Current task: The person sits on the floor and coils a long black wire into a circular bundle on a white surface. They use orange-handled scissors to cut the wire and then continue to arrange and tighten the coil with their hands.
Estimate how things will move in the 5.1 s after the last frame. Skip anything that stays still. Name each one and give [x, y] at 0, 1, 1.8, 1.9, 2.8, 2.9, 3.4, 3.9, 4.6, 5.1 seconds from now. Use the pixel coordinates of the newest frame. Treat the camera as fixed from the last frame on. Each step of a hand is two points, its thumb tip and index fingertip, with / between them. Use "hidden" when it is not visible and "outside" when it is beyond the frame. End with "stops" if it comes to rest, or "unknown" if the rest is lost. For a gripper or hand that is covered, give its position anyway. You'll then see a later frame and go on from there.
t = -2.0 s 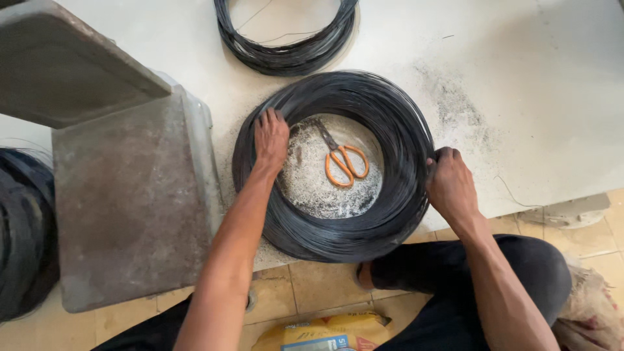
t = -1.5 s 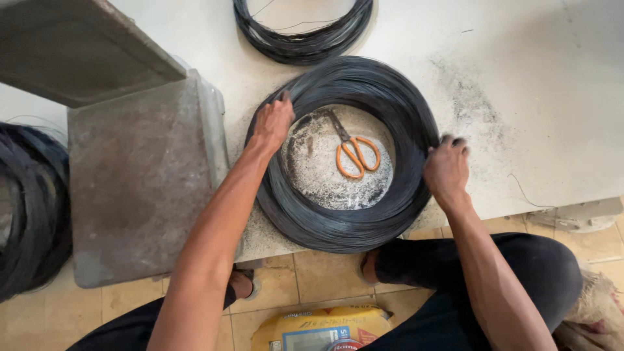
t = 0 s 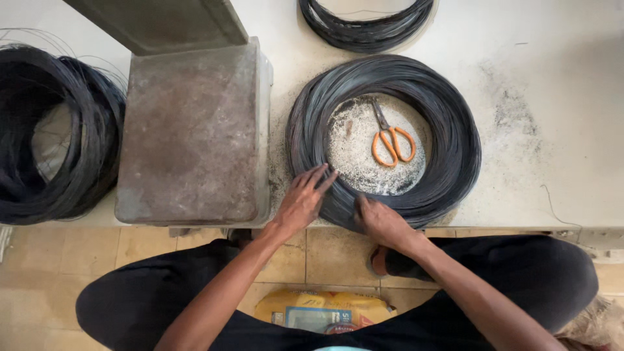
left hand: [318, 198]/[338, 173] [308, 143]/[309, 163] [317, 130]/[319, 138] [315, 128]/[316, 134] [316, 130]/[316, 136] [316, 131]/[317, 137] stops
right hand: [360, 218]/[359, 194] [337, 212]/[346, 219] [336, 213]/[337, 208] [335, 213]/[339, 207] [455, 147]/[467, 134] [458, 144]/[464, 139] [439, 96]/[455, 74] [322, 114]/[326, 122] [324, 98]/[323, 122] [325, 118]/[325, 127]

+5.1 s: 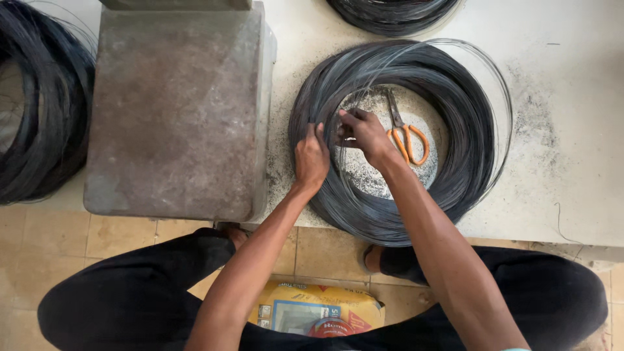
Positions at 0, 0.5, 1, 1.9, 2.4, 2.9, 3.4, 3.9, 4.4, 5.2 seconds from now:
left hand: [324, 129]/[325, 133] [323, 126]/[323, 131] [331, 133]/[320, 130] [340, 176]/[332, 141] [341, 167]/[331, 139] [353, 179]/[331, 140] [348, 172]/[334, 143] [344, 144]/[349, 142] [330, 137]/[335, 138] [355, 170]/[349, 169]
right hand: [338, 111]/[338, 121] [328, 144]/[331, 155] [331, 177]/[336, 187] [339, 175]/[337, 183] [349, 176]/[347, 187] [347, 179]/[342, 190] [351, 182]/[358, 183] [358, 205]/[368, 185] [440, 216]/[408, 204] [515, 185]/[489, 191]

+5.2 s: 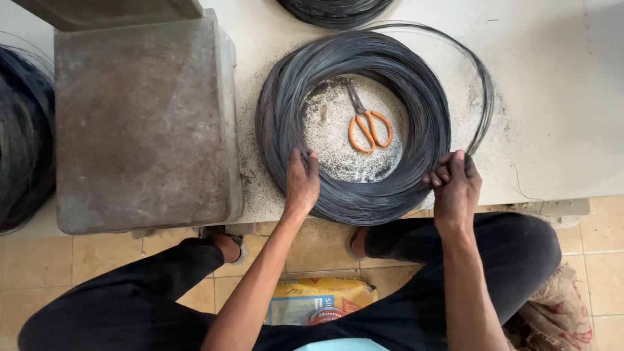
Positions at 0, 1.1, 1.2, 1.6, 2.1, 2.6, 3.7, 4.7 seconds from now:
thin black wire coil: [388, 119] hidden hidden [383, 131] [382, 124] [378, 127] [377, 125] [384, 120]
left hand: [318, 158]/[314, 158] [344, 225]/[354, 208] [340, 223]/[349, 214] [346, 208]/[353, 210] [356, 203]/[360, 207] [296, 157]/[305, 142] [316, 107]/[283, 106] [295, 131]/[282, 102]
right hand: [462, 152]/[441, 161] [416, 191]/[432, 194] [424, 193]/[438, 189] [438, 177]/[480, 154] [358, 235]/[364, 194] [363, 221]/[380, 219] [364, 224]/[382, 220] [484, 166]/[441, 167]

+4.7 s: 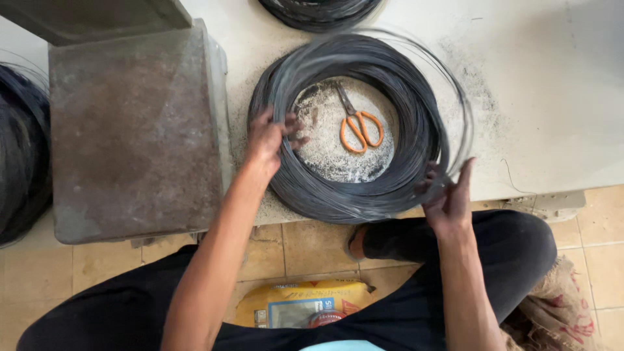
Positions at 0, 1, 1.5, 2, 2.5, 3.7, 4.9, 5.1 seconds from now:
orange-handled scissors: [356, 121] [356, 121] [356, 121] [356, 121] [356, 121] [356, 121] [367, 133] [368, 120]
thin black wire coil: [372, 119] [386, 115] [388, 115] [397, 120] [396, 118] [387, 106] [381, 123] [381, 123]
left hand: [285, 133]/[273, 106] [304, 146]/[275, 140] [309, 89]/[283, 63] [330, 67]/[322, 62] [319, 46]/[320, 41] [325, 50]/[322, 29] [341, 62]/[339, 58] [344, 67]/[338, 52]
right hand: [473, 160]/[431, 163] [480, 139]/[462, 162] [479, 143]/[461, 170] [482, 141]/[464, 170] [485, 144]/[466, 163] [396, 132]/[410, 109] [362, 157]/[360, 145] [353, 131]/[366, 126]

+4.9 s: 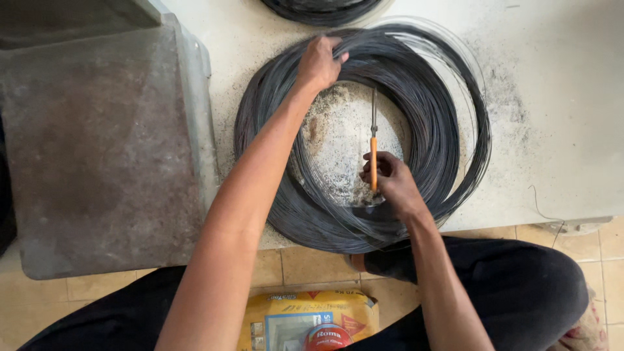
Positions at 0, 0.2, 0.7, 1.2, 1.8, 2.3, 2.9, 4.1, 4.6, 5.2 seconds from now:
orange-handled scissors: [373, 146] [374, 134] [364, 100] [366, 99] [359, 96] [365, 105] [361, 133] stops
thin black wire coil: [390, 129] [390, 128] [392, 132] [397, 133] [400, 138] [398, 145] [395, 144] [188, 177] [171, 167] [130, 191]
left hand: [345, 56]/[343, 50] [348, 63]/[341, 43] [351, 69]/[342, 47] [348, 71]/[347, 50] [342, 77]/[348, 54] [345, 82]/[350, 61] [310, 78]/[350, 44] [63, 162]/[45, 147] [51, 152]/[15, 134] [236, 301]/[216, 245]
right hand: [367, 177]/[365, 161] [357, 154]/[372, 140] [349, 103]/[355, 109] [351, 88]/[360, 112] [347, 96]/[350, 117] [351, 110]/[355, 116] [459, 157]/[561, 150] [238, 130]/[263, 121] [198, 127]/[225, 110] [281, 306]/[289, 306]

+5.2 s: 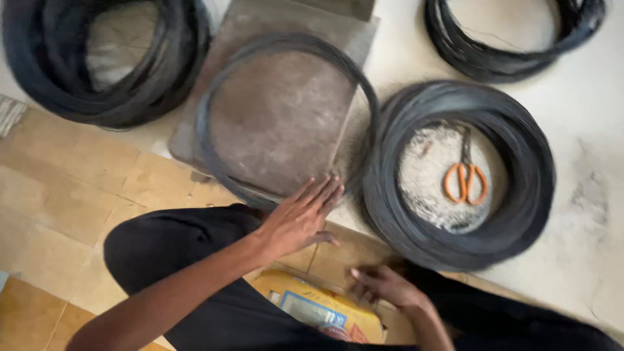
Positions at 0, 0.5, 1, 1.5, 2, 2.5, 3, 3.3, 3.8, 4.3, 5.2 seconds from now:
thin black wire coil: [287, 123] [283, 118] [283, 118] [283, 118] [285, 119] [284, 121] [266, 110] stops
left hand: [340, 244]/[342, 193] [367, 253]/[385, 245] [353, 224]/[365, 215] [368, 217]/[372, 212] [356, 209]/[365, 197] [350, 191]/[352, 164] [320, 191]/[326, 159] [338, 195]/[331, 156] [414, 237]/[423, 216] [421, 238]/[423, 218] [433, 257]/[439, 248]
right hand: [350, 273]/[347, 280] [388, 239]/[379, 246] [434, 256]/[428, 239] [397, 175]/[391, 167] [375, 142]/[371, 125] [368, 140]/[394, 129] [328, 149]/[334, 154] [354, 157]/[344, 168] [471, 233]/[476, 228] [509, 239]/[511, 246] [526, 254]/[524, 257]

